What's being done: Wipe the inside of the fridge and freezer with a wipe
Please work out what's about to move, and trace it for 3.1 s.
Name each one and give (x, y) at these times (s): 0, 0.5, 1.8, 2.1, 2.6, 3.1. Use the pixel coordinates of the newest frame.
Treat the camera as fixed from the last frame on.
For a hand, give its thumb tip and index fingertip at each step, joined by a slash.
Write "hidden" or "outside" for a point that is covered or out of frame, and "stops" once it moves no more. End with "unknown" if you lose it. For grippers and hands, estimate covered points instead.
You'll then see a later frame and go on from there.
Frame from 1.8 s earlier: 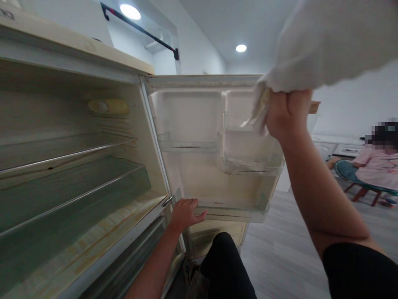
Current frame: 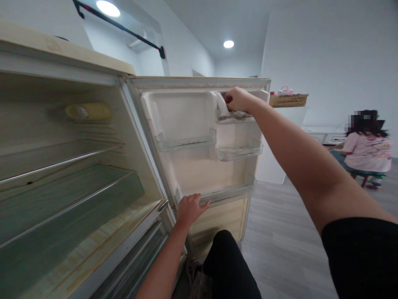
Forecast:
white cleaning wipe: (228, 109) (254, 110) (236, 143) (230, 147) (245, 139) (233, 163)
white fridge door with clear shelves: (205, 143) (211, 144) (212, 144) (213, 143) (210, 142) (215, 144)
left hand: (208, 201)/(199, 202) (207, 204)/(198, 204) (206, 205)/(197, 205) (205, 206)/(196, 206) (205, 207)/(195, 207) (202, 212)/(192, 212)
right hand: (227, 108)/(225, 108) (239, 117)/(238, 116) (236, 141)/(231, 140) (229, 144)/(222, 142) (238, 148)/(234, 139) (224, 181)/(223, 178)

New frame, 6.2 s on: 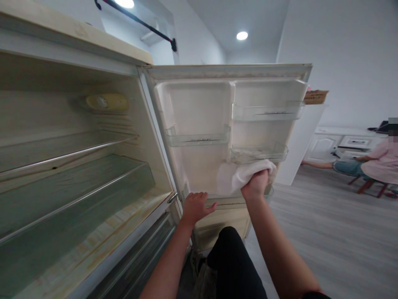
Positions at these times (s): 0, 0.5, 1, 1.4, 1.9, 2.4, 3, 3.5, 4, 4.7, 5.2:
white cleaning wipe: (249, 174) (239, 166) (322, 152) (261, 149) (259, 152) (258, 149) (199, 161) (209, 177) (247, 174) (224, 176) (209, 181)
left hand: (214, 203)/(206, 201) (215, 201)/(206, 200) (212, 205)/(203, 203) (213, 203)/(204, 202) (213, 204)/(204, 203) (213, 204)/(204, 203) (208, 208)/(201, 204) (211, 205)/(204, 202) (211, 204)/(205, 201) (213, 199)/(208, 195) (211, 200)/(208, 195)
right hand: (270, 160)/(246, 147) (248, 160)/(235, 150) (285, 154)/(268, 147) (227, 157)/(235, 158) (249, 154)/(256, 160) (246, 148)/(242, 159) (190, 163)/(182, 152) (203, 182)/(192, 170) (246, 171)/(233, 168) (222, 176)/(212, 180) (211, 186)/(204, 194)

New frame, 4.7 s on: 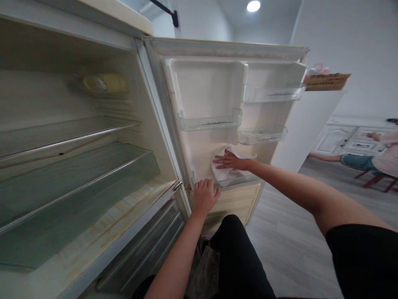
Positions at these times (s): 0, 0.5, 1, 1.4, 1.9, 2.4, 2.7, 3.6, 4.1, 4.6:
white cleaning wipe: (229, 166) (213, 171) (221, 183) (256, 184) (194, 196) (204, 195) (228, 192) (269, 162) (237, 179) (253, 177)
white fridge door with clear shelves: (229, 120) (229, 119) (236, 120) (238, 121) (241, 119) (239, 120) (235, 117) (222, 116) (218, 114) (224, 115)
left hand: (217, 188)/(212, 185) (215, 189)/(212, 185) (212, 195)/(209, 189) (211, 195)/(208, 191) (206, 220)/(209, 213) (182, 202)/(182, 194) (210, 196)/(205, 183) (214, 188)/(211, 178) (215, 186)/(211, 176) (216, 190)/(209, 180)
right hand: (227, 166)/(216, 170) (215, 176)/(208, 183) (223, 189)/(218, 192) (259, 186)/(253, 186) (191, 204)/(189, 193) (197, 192)/(194, 186) (227, 191)/(223, 185) (246, 162)/(241, 162) (225, 174)/(221, 173) (238, 177)/(239, 173)

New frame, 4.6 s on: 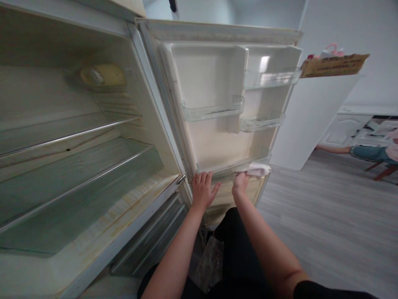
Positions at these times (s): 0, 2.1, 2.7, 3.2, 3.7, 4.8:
white cleaning wipe: (257, 170) hidden hidden outside outside (191, 263)
white fridge door with clear shelves: (226, 106) (253, 146) (181, 146) (46, 148) (31, 151) (14, 152)
left hand: (219, 183)/(212, 173) (176, 199)/(174, 186) (115, 296)/(121, 257) unknown

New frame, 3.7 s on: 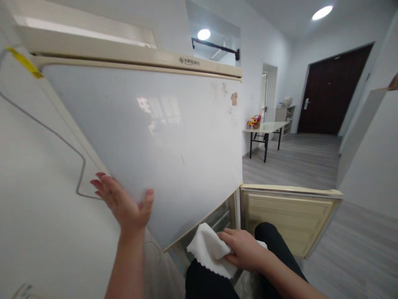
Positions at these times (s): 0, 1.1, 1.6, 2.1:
white cleaning wipe: (210, 249) (237, 259) (240, 276) (252, 276)
right hand: (226, 258)/(217, 243) (242, 265)/(237, 268) (248, 279)/(242, 281) (257, 260)/(250, 266)

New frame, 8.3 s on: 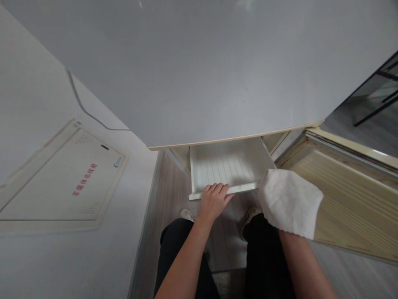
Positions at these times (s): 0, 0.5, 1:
left hand: (231, 194)/(227, 188) (213, 177)/(204, 172) (208, 174)/(198, 165)

